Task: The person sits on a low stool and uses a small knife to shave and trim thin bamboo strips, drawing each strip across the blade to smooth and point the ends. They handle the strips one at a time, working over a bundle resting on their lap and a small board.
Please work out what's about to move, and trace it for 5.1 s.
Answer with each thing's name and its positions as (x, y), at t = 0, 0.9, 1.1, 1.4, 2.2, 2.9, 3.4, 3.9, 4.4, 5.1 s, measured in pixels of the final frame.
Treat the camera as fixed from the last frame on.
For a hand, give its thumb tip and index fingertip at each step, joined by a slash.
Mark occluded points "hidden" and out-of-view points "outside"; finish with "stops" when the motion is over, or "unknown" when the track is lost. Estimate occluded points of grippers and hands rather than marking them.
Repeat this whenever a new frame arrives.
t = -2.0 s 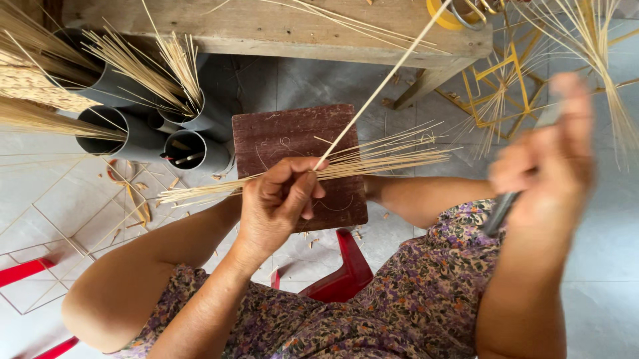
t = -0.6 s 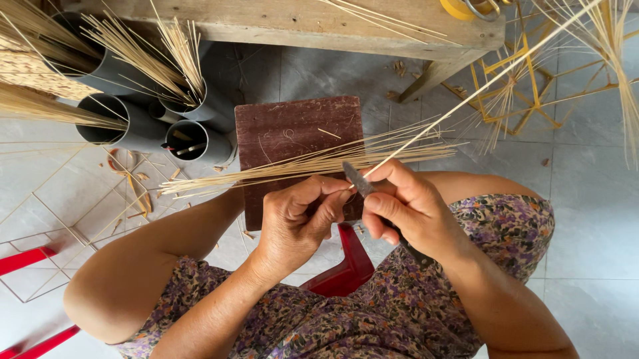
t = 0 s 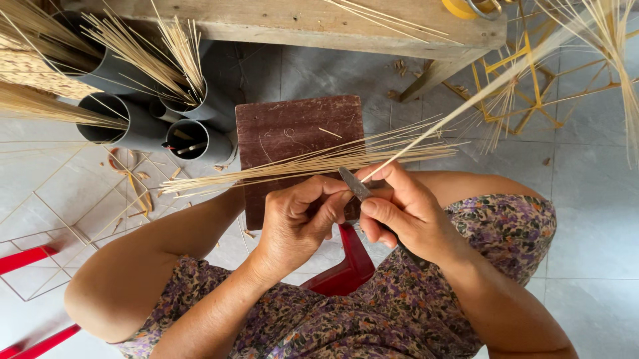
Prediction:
small black-handled knife: (379, 213) (408, 192) (457, 167) (552, 149) (391, 201) (424, 186) (497, 159) (428, 181) (383, 207) (396, 200)
long thin bamboo strip: (477, 98) (500, 105) (504, 109) (487, 123) (479, 91) (487, 106) (484, 122) (485, 107) (486, 98) (485, 94)
left hand: (345, 198)/(351, 191) (324, 200)/(331, 196) (311, 201)/(319, 196) (290, 185)/(298, 185) (337, 191)/(345, 187) (329, 198)/(339, 192) (303, 196)/(313, 194) (324, 192)/(332, 188) (339, 193)/(348, 184) (337, 196)/(345, 188)
right hand: (373, 201)/(360, 182) (403, 167)/(388, 155) (456, 144)/(439, 135) (576, 110)/(561, 96) (381, 185)/(364, 150) (416, 163)/(393, 150) (505, 127)/(488, 109) (416, 161)/(394, 140) (368, 191)/(347, 177) (391, 178)/(370, 158)

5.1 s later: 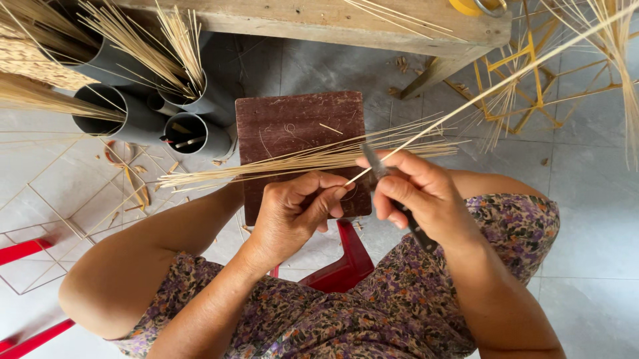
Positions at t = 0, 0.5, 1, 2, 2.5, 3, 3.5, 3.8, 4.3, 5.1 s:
small black-handled knife: (396, 197) (383, 205) (433, 179) (393, 203) (434, 180) (393, 203) (387, 212) (399, 200) (436, 177) (534, 148)
long thin bamboo strip: (489, 92) (486, 93) (489, 100) (481, 92) (488, 101) (481, 90) (483, 95) (483, 96) (485, 104) (451, 120)
left hand: (337, 193)/(346, 185) (342, 195)/(348, 188) (335, 196)/(341, 193) (340, 196)/(346, 192) (333, 197)/(343, 195) (338, 194)/(346, 190) (340, 199)/(349, 198) (336, 202)/(344, 201) (316, 206)/(325, 206) (225, 178)/(231, 166)
right hand: (392, 176)/(372, 155) (368, 191)/(349, 175) (424, 154)/(401, 141) (380, 183)/(358, 171) (427, 158)/(404, 139) (385, 184)/(365, 160) (372, 191)/(349, 182) (386, 180)/(364, 167) (433, 153)/(412, 134) (561, 108)/(552, 99)

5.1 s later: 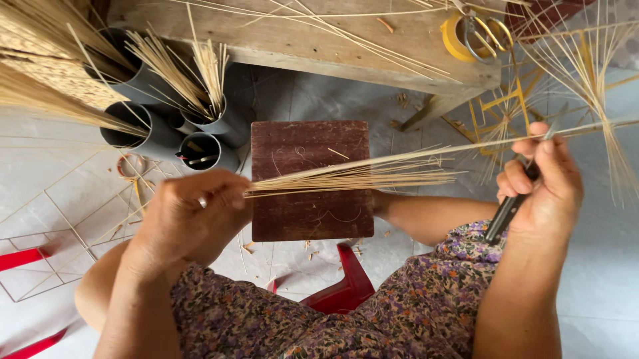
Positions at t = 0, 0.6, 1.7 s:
small black-handled knife: (525, 179) (393, 56) hidden
long thin bamboo strip: (449, 150) (454, 31) hidden
left hand: (239, 191)/(244, 181) (240, 129)/(242, 118) (298, 119)/(302, 108)
right hand: (548, 145)/(539, 136) outside (341, 153)/(343, 149)

